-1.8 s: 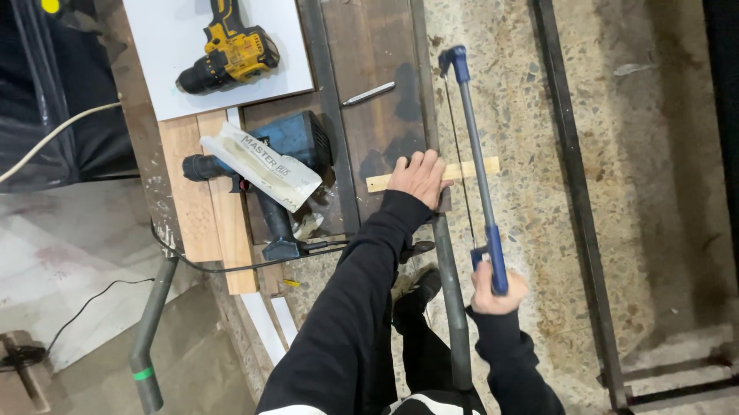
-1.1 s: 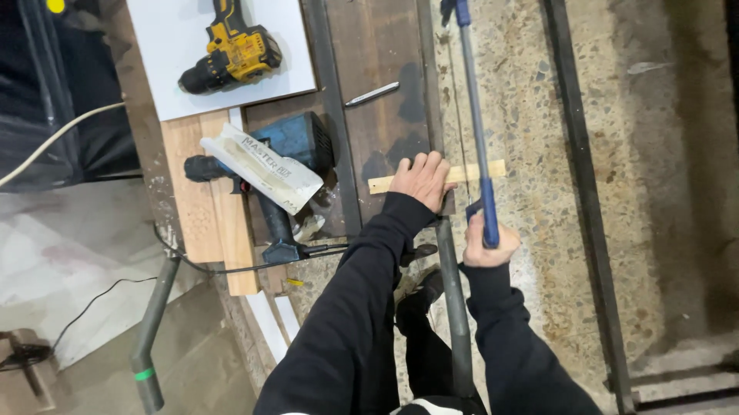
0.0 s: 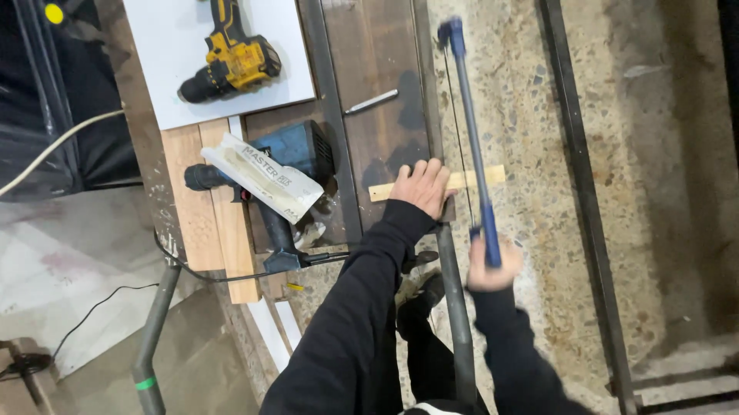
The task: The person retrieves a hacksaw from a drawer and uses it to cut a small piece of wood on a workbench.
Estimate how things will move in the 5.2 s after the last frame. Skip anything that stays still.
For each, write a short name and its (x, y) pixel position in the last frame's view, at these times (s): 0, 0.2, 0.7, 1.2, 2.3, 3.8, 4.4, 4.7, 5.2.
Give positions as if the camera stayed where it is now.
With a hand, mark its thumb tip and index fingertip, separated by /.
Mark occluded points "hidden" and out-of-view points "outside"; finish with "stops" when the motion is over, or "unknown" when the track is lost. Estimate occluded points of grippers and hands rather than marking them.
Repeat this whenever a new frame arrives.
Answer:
blue and grey hacksaw: (475, 144) (477, 139) (493, 192) (488, 179) (481, 147) (488, 176) (479, 132) (482, 140) (477, 126)
right hand: (482, 235)/(475, 244) (482, 242)/(476, 254) (495, 270)/(488, 287) (493, 264)/(489, 284) (492, 209)/(490, 231) (495, 247)/(493, 268) (484, 208)/(486, 233) (495, 201)/(495, 227) (491, 159)/(507, 187)

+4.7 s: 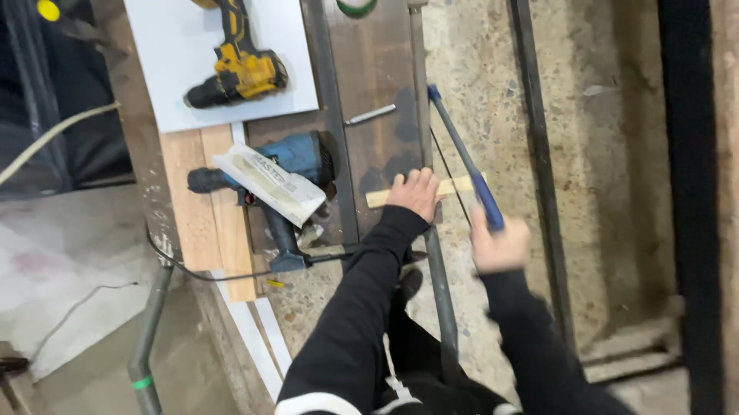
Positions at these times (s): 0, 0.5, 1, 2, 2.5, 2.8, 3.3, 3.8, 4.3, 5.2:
blue and grey hacksaw: (466, 159) (461, 145) (469, 145) (474, 169) (471, 177) (458, 143) (468, 150) (474, 190) (468, 201) (467, 192)
right hand: (477, 213)/(476, 234) (473, 175)/(486, 200) (477, 176)/(488, 197) (478, 190)/(484, 211) (480, 204)/(487, 217) (465, 185)/(471, 207) (475, 218)/(476, 242) (474, 260)/(472, 275) (469, 269)/(467, 276) (469, 267)/(464, 276)

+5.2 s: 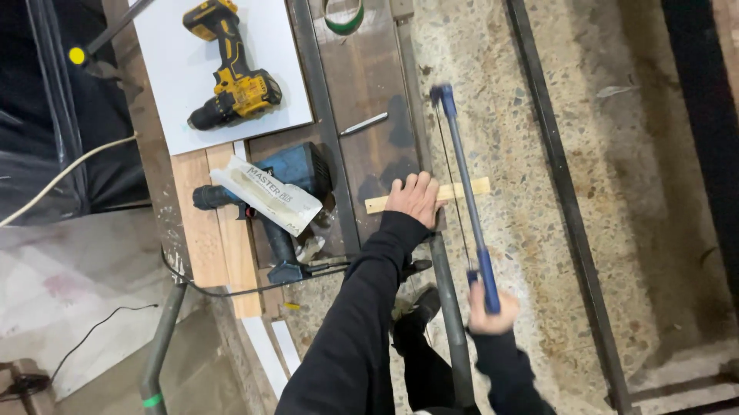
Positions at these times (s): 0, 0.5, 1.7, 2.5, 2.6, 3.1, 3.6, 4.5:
blue and grey hacksaw: (469, 198) (471, 217) (461, 155) (461, 143) (464, 167) (476, 229) (477, 186) (447, 150)
right hand: (476, 276)/(472, 287) (476, 282)/(472, 294) (467, 239)/(465, 257) (463, 237)/(461, 251) (466, 258)/(464, 271) (478, 299)/(475, 308) (487, 261)/(483, 281) (467, 185)/(474, 213)

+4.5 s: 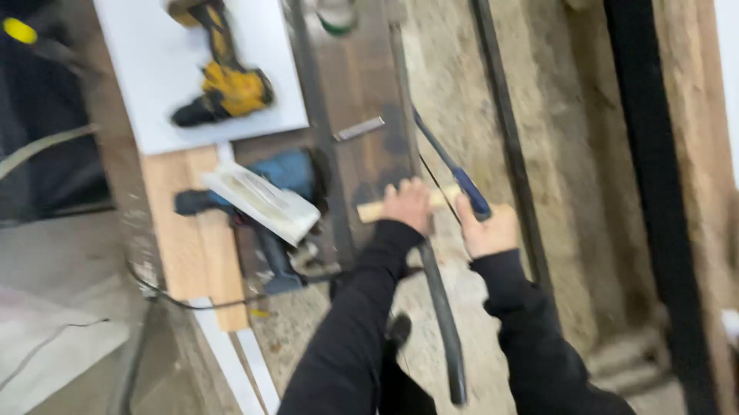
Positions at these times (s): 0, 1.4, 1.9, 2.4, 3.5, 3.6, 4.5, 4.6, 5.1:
blue and grey hacksaw: (450, 164) (452, 151) (476, 176) (469, 174) (477, 216) (475, 213) (460, 162) (464, 166) (475, 182)
right hand: (470, 199)/(474, 225) (466, 182)/(479, 198) (481, 193)/(491, 215) (481, 216)/(484, 242) (485, 285)/(487, 305) (483, 275)/(484, 296) (476, 211)/(476, 237) (476, 210)/(480, 233) (478, 193)/(489, 215)

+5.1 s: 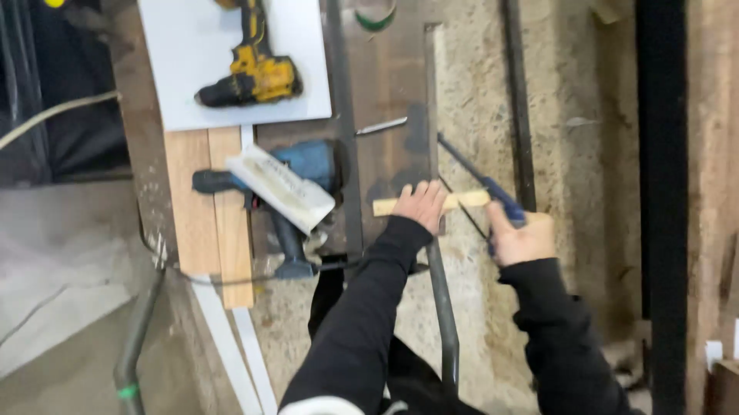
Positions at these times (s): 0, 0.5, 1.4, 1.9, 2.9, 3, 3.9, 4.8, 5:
blue and grey hacksaw: (482, 180) (487, 168) (482, 167) (468, 164) (474, 219) (468, 212) (466, 210) (464, 223) (469, 239)
right hand: (484, 191)/(491, 213) (483, 198)/(489, 222) (486, 194)/(486, 217) (474, 193)/(477, 218) (475, 293)/(470, 306) (472, 282)/(467, 296) (465, 285)/(465, 298) (467, 300)/(464, 309) (469, 308)/(466, 316)

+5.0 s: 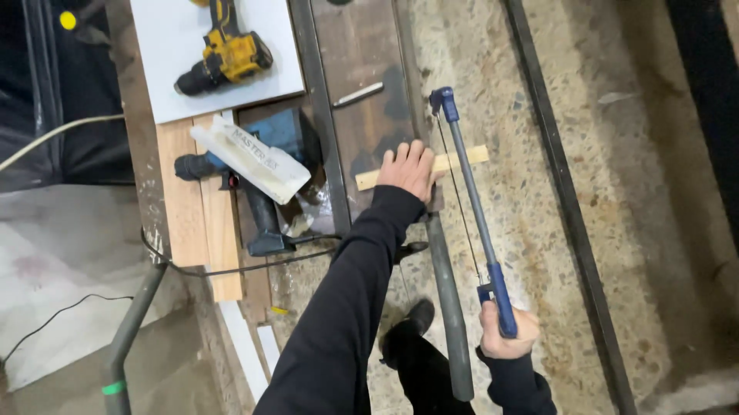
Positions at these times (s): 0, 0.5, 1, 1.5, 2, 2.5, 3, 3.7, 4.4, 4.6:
blue and grey hacksaw: (479, 212) (479, 210) (487, 212) (487, 176) (478, 149) (468, 129) (474, 149) (481, 172) (461, 122) (487, 193)
right hand: (486, 294)/(484, 306) (483, 307)/(484, 316) (493, 301)/(489, 313) (503, 250)/(501, 284) (483, 195)/(485, 225) (481, 191)/(487, 220) (477, 207)/(475, 229) (484, 237)/(483, 260) (472, 201)/(474, 227) (496, 268)/(490, 284)

